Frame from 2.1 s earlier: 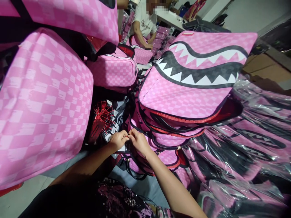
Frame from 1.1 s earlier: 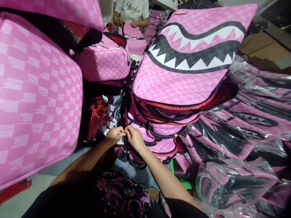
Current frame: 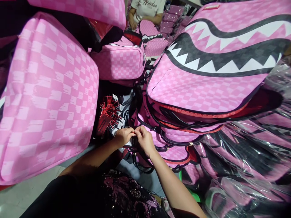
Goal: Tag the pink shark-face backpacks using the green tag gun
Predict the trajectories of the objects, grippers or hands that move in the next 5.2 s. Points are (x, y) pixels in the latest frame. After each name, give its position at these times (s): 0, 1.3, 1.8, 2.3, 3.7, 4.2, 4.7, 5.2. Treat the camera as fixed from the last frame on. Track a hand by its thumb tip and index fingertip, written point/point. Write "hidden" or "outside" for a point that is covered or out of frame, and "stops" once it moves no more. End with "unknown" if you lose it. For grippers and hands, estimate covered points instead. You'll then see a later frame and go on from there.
bundle of red-stringed hang tags: (108, 115) (109, 110) (108, 107) hidden (110, 118) stops
black hang tag with white label: hidden hidden hidden hidden (132, 143) (138, 138) (133, 146) (132, 144)
left hand: (133, 133)/(133, 134) (110, 117)/(105, 113) (106, 106)/(103, 105) unknown
right hand: (137, 131)/(136, 133) (120, 113)/(118, 112) (111, 107)/(111, 108) (129, 109)/(126, 109) (158, 134)/(156, 134) (162, 133)/(157, 138) (155, 135)/(151, 134) (155, 131)/(152, 130)

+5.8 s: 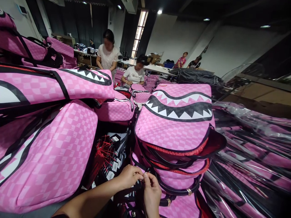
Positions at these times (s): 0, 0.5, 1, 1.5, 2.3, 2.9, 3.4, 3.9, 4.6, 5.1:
bundle of red-stringed hang tags: (104, 157) (104, 157) (104, 157) (104, 157) (104, 157) (104, 157) (104, 157) (104, 157) (104, 157) (103, 151)
black hang tag with white label: (127, 195) (129, 195) hidden hidden hidden hidden (132, 202) hidden hidden hidden
left hand: (142, 177)/(144, 179) (141, 178)/(142, 179) (141, 179)/(142, 181) (140, 179)/(143, 180) (141, 180)/(142, 180) (141, 180)/(143, 179) (140, 178)/(142, 180) (141, 180)/(144, 181) (140, 178)/(144, 180) (100, 149)/(93, 145)
right hand: (145, 174)/(145, 175) (144, 175)/(143, 177) (144, 175)/(143, 178) (144, 176)/(143, 178) (144, 177)/(143, 177) (144, 177)/(143, 178) (144, 176)/(143, 179) (144, 176)/(144, 179) (144, 175)/(142, 178) (109, 144)/(108, 146)

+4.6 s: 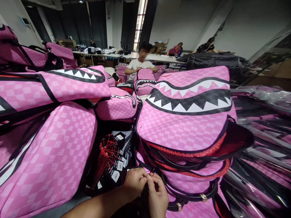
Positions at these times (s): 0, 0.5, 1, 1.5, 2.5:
bundle of red-stringed hang tags: (107, 159) (106, 151) (110, 152) (107, 159) (107, 159)
black hang tag with white label: hidden hidden (118, 138) (121, 147) (132, 182)
left hand: (146, 179)/(150, 181) (104, 149)/(96, 146) (106, 148)/(103, 148) (125, 164)/(129, 154) (124, 156)/(129, 157)
right hand: (149, 176)/(148, 180) (111, 143)/(110, 146) (117, 129)/(116, 132) (125, 164)/(125, 168) (156, 175)/(154, 165)

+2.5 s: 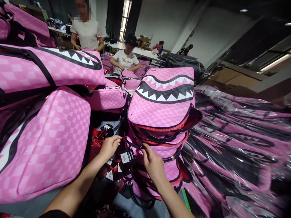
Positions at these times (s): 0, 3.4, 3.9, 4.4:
black hang tag with white label: (126, 157) (140, 143) hidden hidden
left hand: (119, 139)/(122, 139) (139, 138)/(140, 128) (139, 124)/(142, 123) (144, 123)/(143, 124)
right hand: (144, 149)/(142, 143) (155, 125)/(148, 124) unknown

